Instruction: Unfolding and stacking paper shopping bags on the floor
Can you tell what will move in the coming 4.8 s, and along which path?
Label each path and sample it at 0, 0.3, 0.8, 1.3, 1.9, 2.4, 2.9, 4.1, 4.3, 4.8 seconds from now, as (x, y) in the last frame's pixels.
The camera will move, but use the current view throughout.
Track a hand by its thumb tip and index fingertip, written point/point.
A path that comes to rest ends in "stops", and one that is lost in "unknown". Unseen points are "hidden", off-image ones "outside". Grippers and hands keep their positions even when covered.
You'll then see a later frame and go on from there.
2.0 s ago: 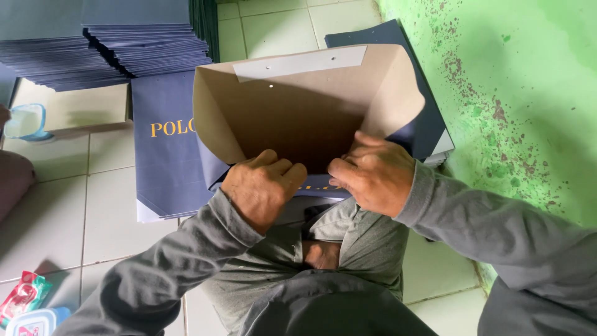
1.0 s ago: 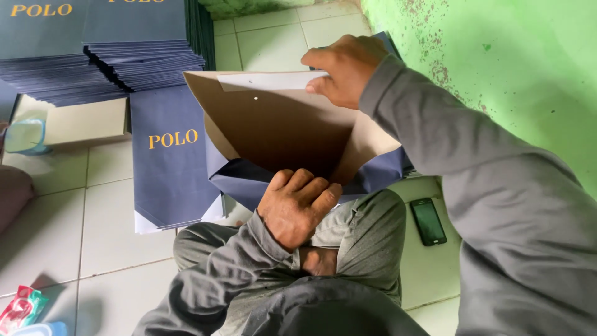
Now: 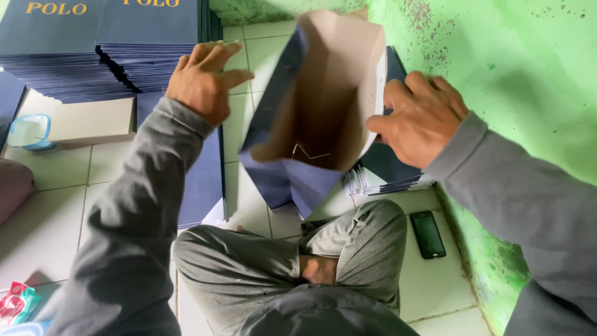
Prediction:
navy POLO paper shopping bag: (315, 126) (329, 110) (309, 140) (298, 144) (300, 150) (299, 153) (299, 162) (299, 153) (303, 147) (307, 143)
left hand: (209, 82)/(250, 74) (360, 187)/(340, 138) (266, 139)/(267, 132) (225, 149)/(229, 144) (220, 144)/(225, 137) (219, 155)/(222, 149) (212, 163)/(221, 163) (271, 190)/(262, 198) (277, 189)/(274, 197) (271, 179)/(268, 190)
right hand: (381, 133)/(386, 130) (354, 142)/(362, 138) (375, 134)/(359, 122) (386, 136)/(373, 131) (391, 134)/(370, 138) (382, 144)/(358, 141) (383, 158)/(360, 154) (355, 181)/(350, 178) (337, 188)/(340, 187) (341, 187)/(348, 179)

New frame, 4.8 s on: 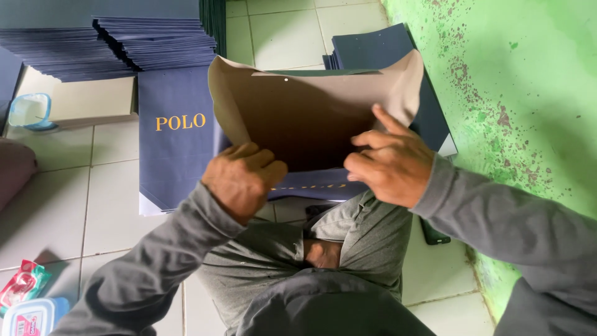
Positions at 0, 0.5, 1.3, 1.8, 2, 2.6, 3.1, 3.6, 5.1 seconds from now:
navy POLO paper shopping bag: (315, 129) (301, 128) (295, 102) (291, 99) (298, 103) (335, 108) (362, 121) (345, 100) (347, 124)
left hand: (277, 166)/(273, 177) (310, 163)/(312, 163) (252, 116)/(263, 127) (293, 197)/(270, 178) (268, 176)/(259, 154) (276, 172)/(309, 149) (304, 159)/(305, 167) (298, 134)/(301, 134) (273, 140)/(262, 120)
right hand: (349, 175)/(357, 167) (328, 176)/(324, 157) (336, 77)/(357, 91) (335, 95)/(351, 81) (350, 107)/(364, 99) (370, 183)/(344, 160) (358, 153)/(342, 156) (348, 131)/(346, 117) (330, 165)/(316, 159)

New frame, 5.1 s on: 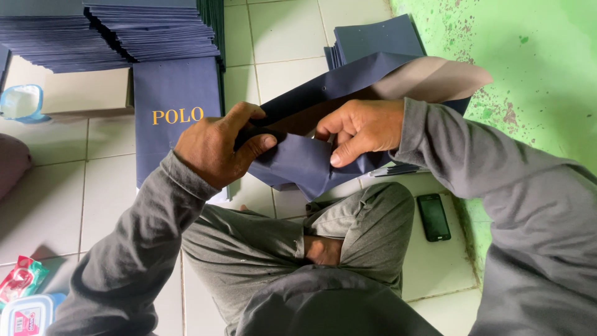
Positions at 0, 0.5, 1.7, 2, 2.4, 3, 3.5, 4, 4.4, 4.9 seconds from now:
navy POLO paper shopping bag: (350, 121) (355, 122) (295, 100) (307, 100) (327, 100) (301, 103) (264, 104) (280, 106) (278, 102) (282, 100)
left hand: (273, 137)/(261, 116) (276, 142)/(265, 123) (256, 173)/(262, 128) (242, 159)/(242, 115) (265, 155)/(255, 156) (293, 197)/(271, 170) (295, 196)/(284, 183) (284, 205)/(261, 201) (285, 191)/(268, 197) (279, 173)/(253, 177)
right hand: (331, 164)/(317, 157) (330, 160)/(308, 154) (311, 184)/(298, 110) (317, 174)/(303, 130) (361, 177)/(365, 151) (352, 179)/(341, 134) (331, 186)/(315, 157) (315, 185)/(329, 182) (298, 182)/(302, 184) (291, 172)/(304, 167)

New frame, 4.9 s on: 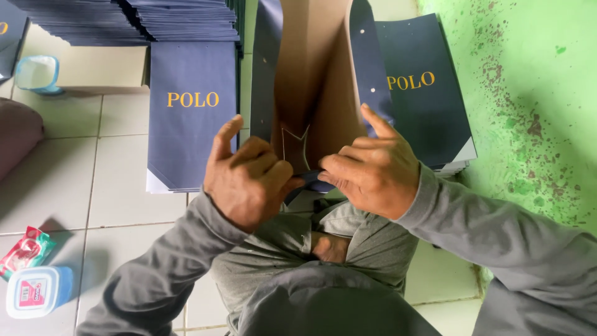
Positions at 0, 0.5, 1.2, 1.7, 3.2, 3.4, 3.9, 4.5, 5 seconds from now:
navy POLO paper shopping bag: (315, 98) (310, 97) (321, 95) (345, 124) (346, 115) (345, 113) (332, 105) (326, 109) (300, 99)
left hand: (305, 172)/(278, 174) (310, 169)/(275, 171) (303, 167)/(303, 174) (279, 178)/(276, 176) (318, 193)/(298, 191) (313, 192)/(303, 197) (322, 185)/(310, 152) (226, 111)/(254, 118) (313, 160)/(319, 164)
right hand: (317, 172)/(330, 168) (353, 156)/(351, 158) (359, 172)/(334, 135) (336, 184)/(353, 178) (322, 198)/(334, 192) (319, 203)/(336, 199) (369, 148)/(391, 150) (398, 42)/(434, 64) (398, 72)/(375, 92)

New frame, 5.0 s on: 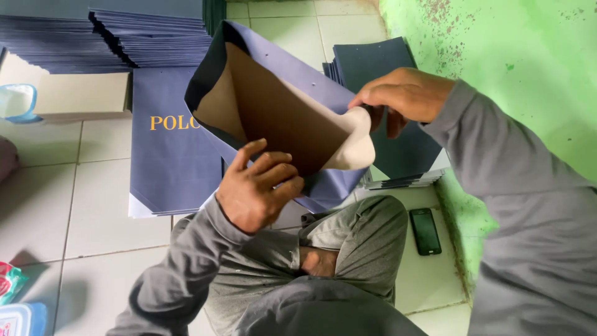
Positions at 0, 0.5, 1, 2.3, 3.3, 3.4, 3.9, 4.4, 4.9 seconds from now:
navy POLO paper shopping bag: (280, 121) (268, 115) (274, 127) (328, 131) (342, 124) (345, 124) (346, 120) (347, 119) (300, 130)
left hand: (294, 178)/(300, 181) (232, 170)/(253, 138) (283, 201)/(284, 203) (306, 188)/(312, 137) (324, 184)/(323, 160) (323, 181)/(321, 165) (322, 183)/(321, 164) (328, 179)/(327, 166) (341, 179)/(338, 168)
right hand: (367, 94)/(349, 112) (347, 179)/(350, 163) (331, 206)/(334, 179) (349, 174)/(368, 174) (372, 182)/(383, 183) (373, 178)/(384, 177) (365, 170)/(367, 165) (380, 165)/(383, 159) (376, 168)/(379, 166)

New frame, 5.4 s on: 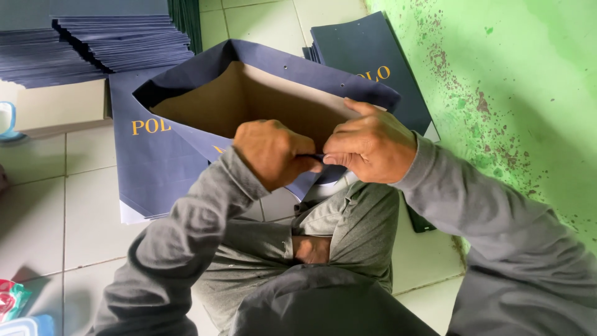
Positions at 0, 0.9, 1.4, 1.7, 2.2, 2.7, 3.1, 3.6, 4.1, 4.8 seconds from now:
navy POLO paper shopping bag: (271, 112) (267, 111) (259, 107) (244, 111) (279, 127) (280, 138) (281, 141) (286, 151) (286, 138) (273, 133)
left hand: (312, 159)/(305, 157) (278, 159)/(273, 154) (327, 154)/(310, 145) (326, 128)/(312, 118) (304, 133)/(291, 79) (250, 157)/(240, 120) (241, 133)/(215, 113) (254, 127)/(234, 122) (241, 108)/(241, 105) (211, 103)/(195, 98)
right hand: (323, 160)/(329, 158) (385, 105)/(371, 92) (322, 115)/(326, 96) (322, 125)/(320, 111) (353, 99)/(340, 87) (376, 84)/(344, 85) (360, 88)/(342, 88) (306, 116)/(311, 106) (328, 86)/(337, 83) (343, 73)/(346, 67)

